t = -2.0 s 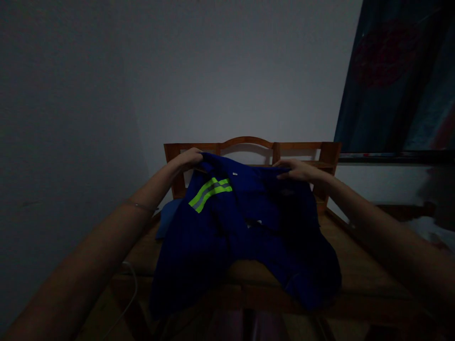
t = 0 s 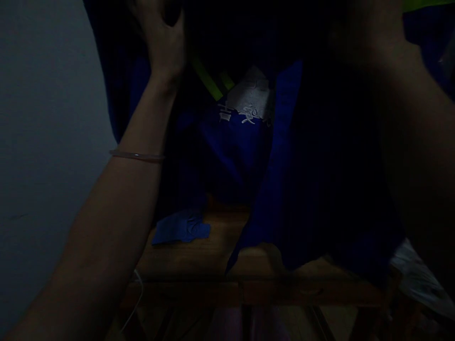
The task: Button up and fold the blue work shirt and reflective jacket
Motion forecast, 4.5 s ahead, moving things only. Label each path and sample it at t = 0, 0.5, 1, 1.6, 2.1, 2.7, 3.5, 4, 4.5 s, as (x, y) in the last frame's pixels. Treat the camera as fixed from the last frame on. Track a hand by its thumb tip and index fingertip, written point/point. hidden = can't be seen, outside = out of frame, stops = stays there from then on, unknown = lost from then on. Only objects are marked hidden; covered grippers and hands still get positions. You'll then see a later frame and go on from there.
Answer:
dark blue jacket with reflective stripes: (259, 142) (248, 146) (263, 137) (254, 162) (249, 185) (245, 223) (236, 231) (250, 243) (249, 231)
left hand: outside (166, 19)/(169, 17) outside (212, 49)/(212, 45) unknown
right hand: outside outside (324, 9)/outside (314, 72)/(324, 33) (292, 90)/(294, 55) (274, 191)/(262, 182) (223, 182)/(227, 166) (251, 196)/(245, 190) (256, 190)/(251, 180)

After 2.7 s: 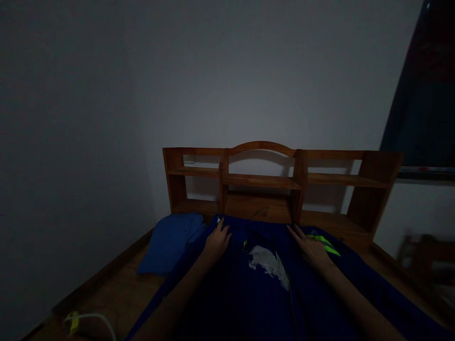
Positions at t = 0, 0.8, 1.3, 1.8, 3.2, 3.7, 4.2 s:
dark blue jacket with reflective stripes: (263, 289) (251, 319) (266, 319) (269, 326) (282, 302) (282, 304) (280, 306)
left hand: (228, 236)/(229, 227) outside/(169, 326) unknown
right hand: (305, 248)/(290, 231) (243, 228)/(250, 207) (273, 249)/(268, 236) (282, 246)/(276, 228) (304, 214)/(306, 207) (303, 225)/(310, 208) (311, 316)/(294, 293)

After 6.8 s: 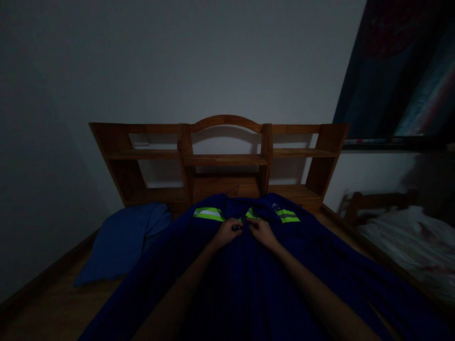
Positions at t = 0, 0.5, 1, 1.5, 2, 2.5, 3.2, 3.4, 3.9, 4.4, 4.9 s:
left hand: (243, 232)/(245, 228) (247, 234)/(247, 223) (242, 228)/(245, 226) (242, 227)/(243, 224) (240, 222)/(239, 221) (240, 227)/(243, 225) (243, 228)/(246, 225) (243, 229)/(247, 226) (247, 231)/(244, 233) stops
right hand: (251, 227)/(247, 220) (269, 214)/(267, 209) (266, 217)/(263, 213) (259, 218)/(258, 216) (259, 219)/(254, 217) (250, 229)/(243, 227) (249, 228)/(249, 227) (249, 229)/(250, 227) (249, 233)/(248, 233) stops

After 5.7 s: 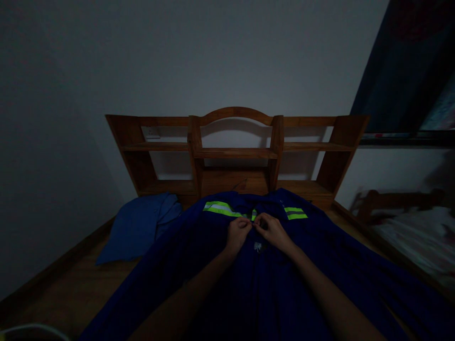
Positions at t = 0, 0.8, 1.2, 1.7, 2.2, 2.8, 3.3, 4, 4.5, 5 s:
dark blue jacket with reflective stripes: (257, 270) (257, 271) (258, 271) (258, 272) (257, 271) (257, 271) (257, 270) (258, 270) (258, 268) (247, 258)
left hand: (252, 225)/(251, 223) (252, 225)/(250, 223) (252, 224)/(250, 222) (252, 225)/(250, 222) (252, 224)/(250, 221) (255, 226)/(251, 221) (255, 224)/(251, 220) (254, 223)/(251, 220) (214, 210)/(203, 194) (166, 187)/(165, 184)
right hand: (257, 225)/(256, 225) (258, 224)/(256, 224) (258, 224)/(256, 224) (258, 224)/(256, 224) (258, 223)/(257, 224) (258, 220)/(258, 223) (259, 218)/(258, 223) (259, 218)/(258, 222) (296, 203)/(300, 192) (318, 192)/(317, 189)

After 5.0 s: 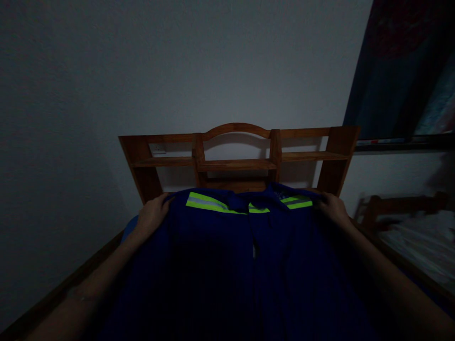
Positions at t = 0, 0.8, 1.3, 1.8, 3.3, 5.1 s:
dark blue jacket with reflective stripes: (252, 270) (246, 270) (243, 263) (243, 267) stops
left hand: (173, 201)/(172, 198) (228, 227)/(229, 214) (222, 188)/(214, 178) (243, 246)/(242, 247) stops
right hand: (318, 201)/(317, 198) (254, 222)/(259, 216) (258, 189)/(253, 185) (254, 247)/(250, 250) (253, 244)/(249, 241) (256, 244)/(253, 235)

